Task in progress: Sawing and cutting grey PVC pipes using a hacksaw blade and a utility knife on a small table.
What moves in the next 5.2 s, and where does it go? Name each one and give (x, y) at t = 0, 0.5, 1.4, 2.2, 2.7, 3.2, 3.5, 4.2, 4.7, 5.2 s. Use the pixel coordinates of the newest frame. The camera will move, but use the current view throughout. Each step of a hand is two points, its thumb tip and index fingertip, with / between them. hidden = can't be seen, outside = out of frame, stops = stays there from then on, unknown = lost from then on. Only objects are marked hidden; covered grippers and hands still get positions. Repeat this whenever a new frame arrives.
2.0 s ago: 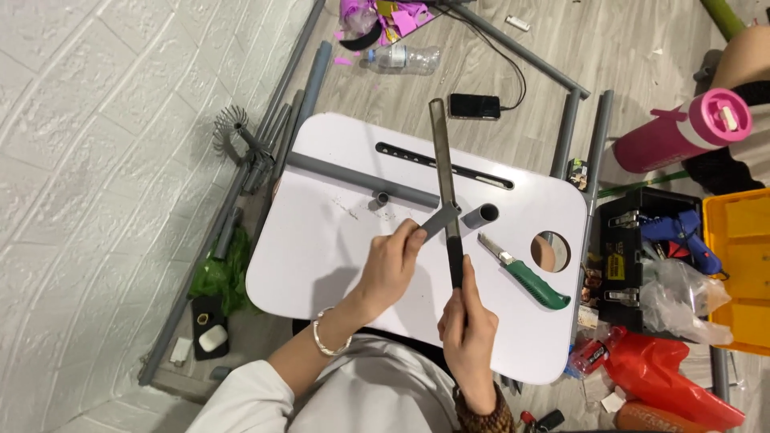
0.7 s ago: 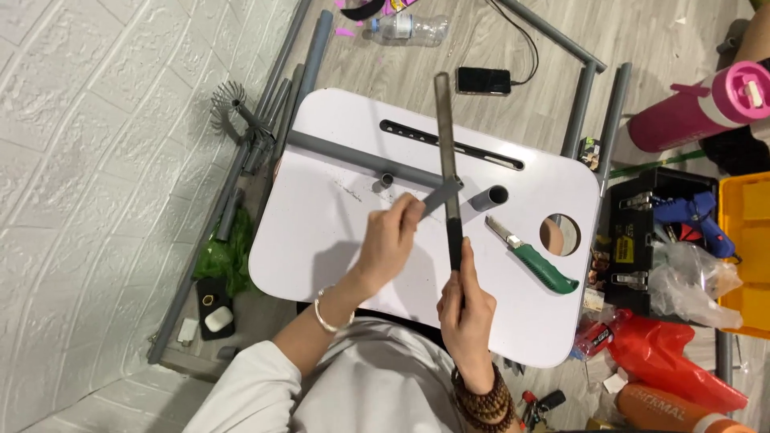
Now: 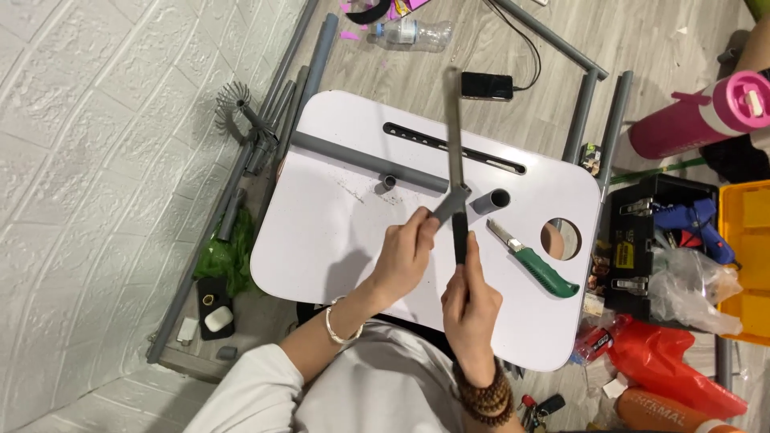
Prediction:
hacksaw blade with black handle: (456, 171) (455, 176) (435, 202) (434, 216) (431, 220) (440, 215) (444, 217) (443, 240) (458, 238) (486, 227)
medium-length grey PVC pipe piece: (439, 214) (440, 218) (412, 187) (409, 181) (399, 165) (413, 177) (416, 185) (391, 165) (402, 180) (408, 208)
left hand: (432, 223)/(433, 234) (433, 225)/(433, 235) (406, 197)/(414, 201) (401, 189)/(403, 204) (394, 174)/(398, 185) (405, 185)/(406, 191) (414, 192)/(416, 192) (384, 172)/(388, 188) (394, 188)/(396, 195) (397, 208)/(411, 220)
right hand: (459, 276)/(472, 233) (460, 280)/(472, 235) (449, 285)/(457, 247) (448, 290)/(452, 251) (445, 295)/(449, 256) (456, 298)/(461, 256) (460, 296)/(465, 256) (470, 317)/(470, 278) (476, 313)/(480, 276) (490, 313)/(494, 285)

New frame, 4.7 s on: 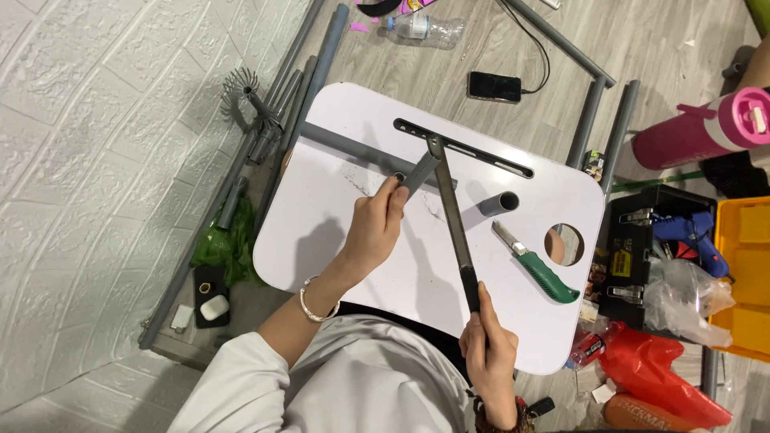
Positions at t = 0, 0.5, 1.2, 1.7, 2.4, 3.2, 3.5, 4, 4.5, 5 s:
hacksaw blade with black handle: (461, 244) (490, 235) (456, 237) (456, 231) (449, 232) (453, 234) (459, 233) (457, 224) (473, 215) (494, 223)
medium-length grey PVC pipe piece: (411, 183) (416, 211) (417, 222) (421, 225) (420, 225) (422, 228) (428, 236) (426, 240) (433, 247) (437, 239)
left hand: (404, 191)/(405, 198) (406, 210)/(418, 223) (406, 217)/(424, 232) (410, 222)/(430, 236) (408, 224)/(428, 235) (413, 230)/(430, 239) (418, 242)/(434, 250) (436, 252)/(429, 251) (440, 257)/(437, 255) (431, 244)/(447, 241)
right hand: (474, 319)/(481, 283) (490, 320)/(494, 293) (465, 324)/(476, 301) (460, 322)/(471, 290) (452, 316)/(463, 289) (447, 318)/(456, 288) (449, 317)/(462, 281) (444, 315)/(460, 279) (448, 308)/(467, 273) (474, 318)/(486, 290)

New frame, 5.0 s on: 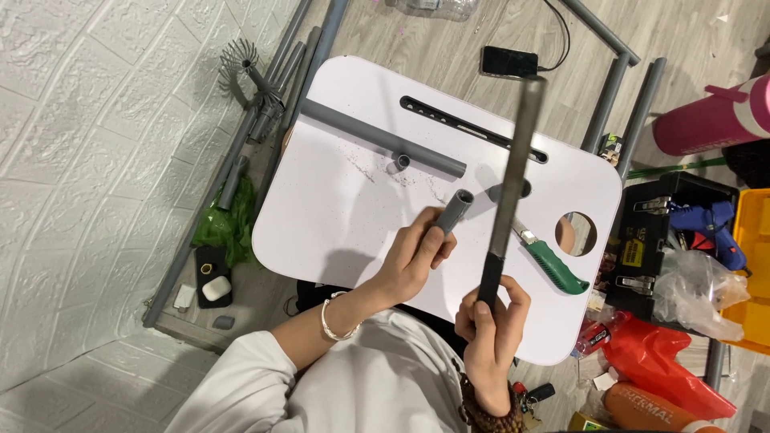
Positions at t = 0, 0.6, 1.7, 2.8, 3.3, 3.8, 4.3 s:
hacksaw blade with black handle: (507, 207) (484, 211) (487, 221) (478, 208) (435, 235) (439, 234) (453, 232)
medium-length grey PVC pipe piece: (445, 223) (449, 227) (447, 244) (455, 236) (408, 175) (408, 184) (422, 198)
left hand: (439, 229)/(456, 225) (459, 241)/(463, 235) (465, 260)/(457, 238) (461, 247)/(457, 234) (411, 186)/(404, 187) (409, 192)/(402, 186) (421, 206)/(409, 205)
right hand: (480, 306)/(495, 277) (462, 299)/(480, 262) (460, 299)/(486, 266) (457, 297)/(473, 259) (443, 314)/(447, 269) (453, 308)/(454, 265) (468, 306)/(467, 263)

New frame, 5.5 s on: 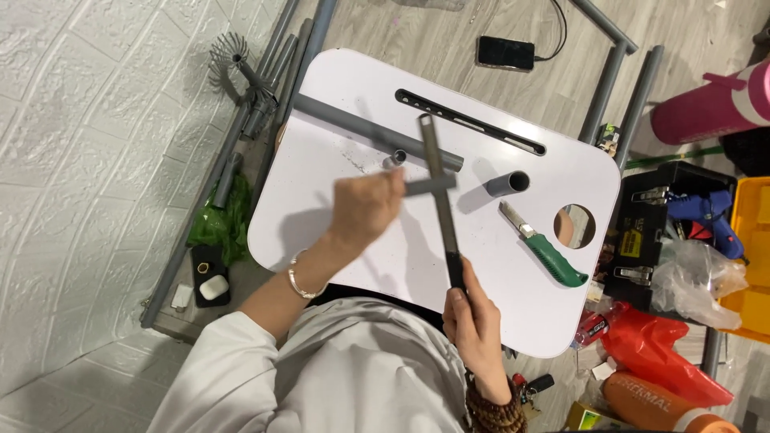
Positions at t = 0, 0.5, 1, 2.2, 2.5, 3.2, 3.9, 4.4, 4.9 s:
hacksaw blade with black handle: (445, 220) (442, 219) (450, 200) (464, 246) (468, 257) (425, 255) (456, 175) (479, 184) (472, 188)
medium-length grey PVC pipe piece: (410, 189) (400, 184) (421, 212) (406, 278) (429, 252) (405, 235) (432, 199) (447, 213) (442, 207)
left hand: (401, 170)/(395, 190) (388, 160)/(375, 193) (408, 185)/(396, 214) (400, 267)/(409, 244) (417, 242)/(418, 236) (397, 202)/(400, 232) (420, 177)/(432, 199) (435, 188)/(424, 223) (429, 177)/(414, 214)
right hand: (457, 296)/(459, 255) (459, 292)/(458, 251) (462, 288)/(463, 246) (456, 311)/(450, 304) (460, 312)/(463, 284) (449, 312)/(450, 287) (451, 278)/(466, 231) (468, 270)/(480, 230) (464, 269)/(472, 232)

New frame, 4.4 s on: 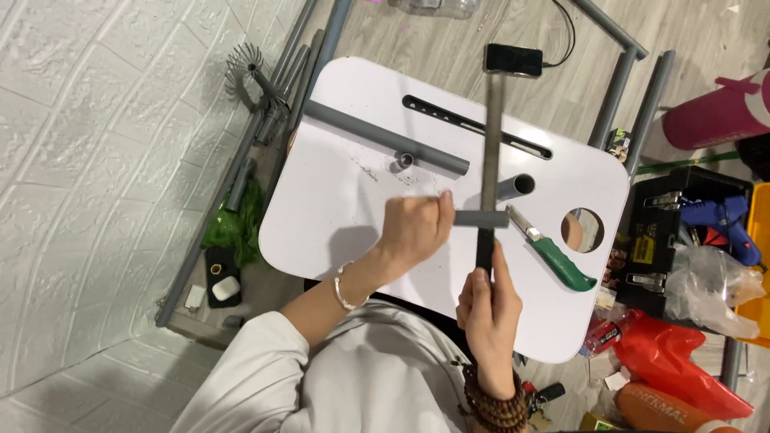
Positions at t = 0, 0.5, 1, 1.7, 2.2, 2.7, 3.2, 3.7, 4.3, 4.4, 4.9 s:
hacksaw blade with black handle: (490, 190) (482, 194) (476, 198) (461, 228) (463, 215) (490, 221) (479, 217) (468, 206) (470, 201) stops
medium-length grey PVC pipe piece: (458, 218) (453, 212) (448, 214) (425, 179) (435, 194) (458, 229) (453, 195) (445, 171) (451, 163) (455, 183) (453, 193)
left hand: (446, 193)/(435, 227) (440, 183)/(425, 219) (438, 187)/(424, 226) (419, 159)/(407, 186) (425, 168)/(421, 200) (443, 195)/(435, 214) (438, 163)/(420, 197) (428, 137)/(425, 156) (435, 132)/(421, 173) (441, 153)/(426, 187) (441, 163)/(423, 203)
right hand: (479, 274)/(490, 235) (474, 273)/(482, 237) (471, 276)/(477, 243) (468, 305)/(456, 265) (460, 281)/(443, 292) (474, 298)/(457, 305) (465, 284)/(454, 299) (460, 270)/(449, 285) (462, 263)/(450, 278) (465, 257)/(455, 271) (465, 261)/(455, 277)

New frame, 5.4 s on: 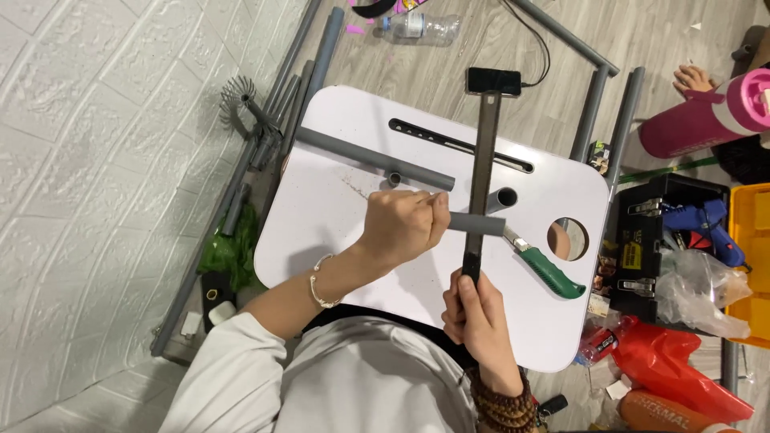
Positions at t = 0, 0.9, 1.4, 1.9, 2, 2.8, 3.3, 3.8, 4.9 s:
hacksaw blade with black handle: (479, 204) (500, 270) (512, 311) (506, 228) (489, 216) (468, 202) (453, 209) (452, 201) (462, 192)
medium-length grey PVC pipe piece: (455, 221) (446, 291) (450, 274) (459, 248) (454, 239) (440, 214) (427, 190) (428, 182) (439, 212)
left hand: (438, 191)/(428, 215) (456, 273)/(439, 260) (446, 264)/(456, 242) (458, 236)/(450, 230) (446, 220)/(435, 228) (432, 191)/(419, 214) (413, 168)/(406, 198) (417, 161)/(407, 195) (428, 183)/(412, 220)
right hand: (464, 278)/(452, 293) (455, 306)/(453, 302) (459, 303)/(440, 302) (463, 297)/(442, 294) (460, 295)/(439, 284) (461, 280)/(473, 242) (464, 277)/(462, 245) (464, 266)/(461, 237) (472, 273)/(469, 235)

